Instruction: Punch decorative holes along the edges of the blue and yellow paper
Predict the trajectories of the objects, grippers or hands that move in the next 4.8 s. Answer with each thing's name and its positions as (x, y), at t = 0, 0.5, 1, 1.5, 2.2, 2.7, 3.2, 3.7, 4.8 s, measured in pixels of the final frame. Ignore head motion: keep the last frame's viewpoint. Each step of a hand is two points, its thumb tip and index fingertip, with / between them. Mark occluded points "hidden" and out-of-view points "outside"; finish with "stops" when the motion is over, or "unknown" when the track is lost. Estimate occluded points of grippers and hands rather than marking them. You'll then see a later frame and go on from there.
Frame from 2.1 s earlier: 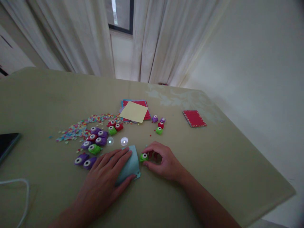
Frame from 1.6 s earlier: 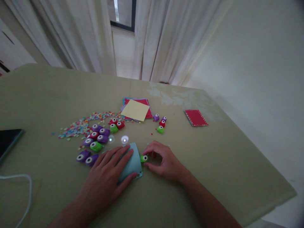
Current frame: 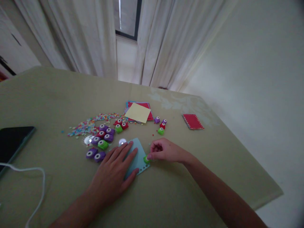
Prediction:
green craft punch: (147, 160) (147, 159) (147, 159) (147, 159) (147, 159) (155, 130) stops
red craft punch: (124, 125) (124, 125) (124, 125) (124, 125) (124, 125) (124, 125) (132, 128) (154, 149) (151, 157)
right hand: (145, 161)/(152, 156) (145, 161)/(148, 151) (144, 160)/(148, 155) (144, 159)/(153, 157) (145, 159)/(155, 158) (151, 134)/(152, 139) (132, 130)/(127, 126) (149, 155)/(150, 146) (150, 159)/(148, 154)

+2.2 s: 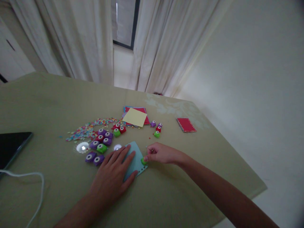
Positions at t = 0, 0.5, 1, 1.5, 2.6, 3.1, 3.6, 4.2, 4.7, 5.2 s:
green craft punch: (144, 161) (152, 133) (154, 129) stops
red craft punch: (123, 129) (123, 129) (130, 132) (151, 151) (148, 158) (146, 157) stops
right hand: (142, 161)/(151, 159) (148, 137)/(149, 142) (129, 133)/(125, 130) (146, 158)/(147, 149) (147, 161)/(145, 156) (147, 160)/(144, 155) (146, 160)/(143, 156) (146, 160)/(143, 155) (146, 161)/(144, 155) (142, 159)/(150, 156)

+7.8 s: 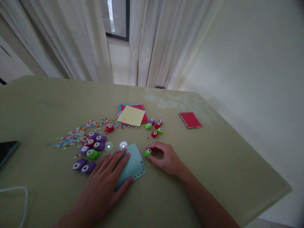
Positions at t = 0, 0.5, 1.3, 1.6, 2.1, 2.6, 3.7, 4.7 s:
green craft punch: (148, 153) (144, 159) (140, 158) (140, 159) (141, 159) (141, 159) (145, 154) (148, 133)
red craft punch: (110, 128) (110, 128) (110, 128) (110, 128) (110, 128) (110, 128) (110, 128) (145, 144)
right hand: (147, 157)/(144, 150) (142, 165)/(141, 155) (142, 161)/(139, 155) (142, 163)/(138, 156) (141, 163)/(143, 154) (135, 163)/(146, 158) (143, 153)/(153, 150) (141, 146)/(142, 145)

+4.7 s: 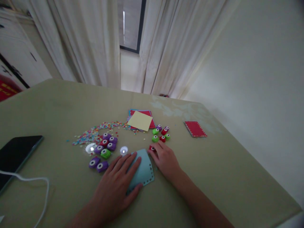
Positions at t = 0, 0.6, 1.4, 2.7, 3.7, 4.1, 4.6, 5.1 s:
red craft punch: (152, 149) (153, 157) (150, 160) stops
right hand: (149, 151)/(149, 150) (152, 162)/(150, 156) (153, 164)/(149, 156) (153, 162)/(149, 157) (149, 157)/(155, 158) (145, 162)/(155, 161) (146, 163)/(156, 162) (147, 162)/(160, 160)

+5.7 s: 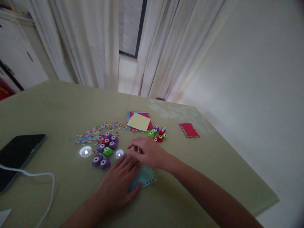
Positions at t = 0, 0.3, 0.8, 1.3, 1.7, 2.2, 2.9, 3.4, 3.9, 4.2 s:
light blue paper: (143, 175) (143, 175) (143, 175) (140, 168) (141, 169) stops
purple craft punch: (105, 163) (109, 161) (153, 151) (149, 154) (147, 157) stops
left hand: (138, 181)/(143, 164) (136, 190)/(141, 175) (137, 177)/(141, 157) (138, 179)/(141, 157) (140, 181)/(144, 158) stops
right hand: (127, 154)/(127, 152) (106, 165)/(106, 158) (153, 155)/(152, 149) (149, 158)/(147, 152) (148, 160)/(146, 155) (150, 159)/(147, 154) (150, 160)/(147, 155) (147, 156)/(154, 159) (144, 159)/(154, 162) (144, 159)/(154, 162)

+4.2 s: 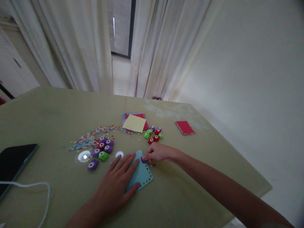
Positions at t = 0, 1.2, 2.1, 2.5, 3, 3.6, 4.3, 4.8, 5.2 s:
purple craft punch: (144, 159) (154, 141) stops
purple craft punch: (108, 149) (108, 149) (130, 148) (150, 153) (147, 157) (149, 153) (149, 154) (147, 156) (147, 157)
left hand: (137, 181)/(140, 161) (135, 180)/(140, 162) (135, 187)/(142, 167) (136, 182)/(139, 162) (136, 181)/(138, 160) (134, 178)/(136, 158) (134, 177)/(136, 158) (135, 181)/(140, 161) (136, 180)/(139, 161)
right hand: (140, 161)/(150, 162) (158, 156)/(155, 154) (129, 150)/(126, 148) (152, 156)/(149, 149) (149, 160)/(145, 153) (150, 157)/(148, 150) (148, 159)/(148, 152) (149, 159)/(145, 154) (149, 160)/(145, 155)

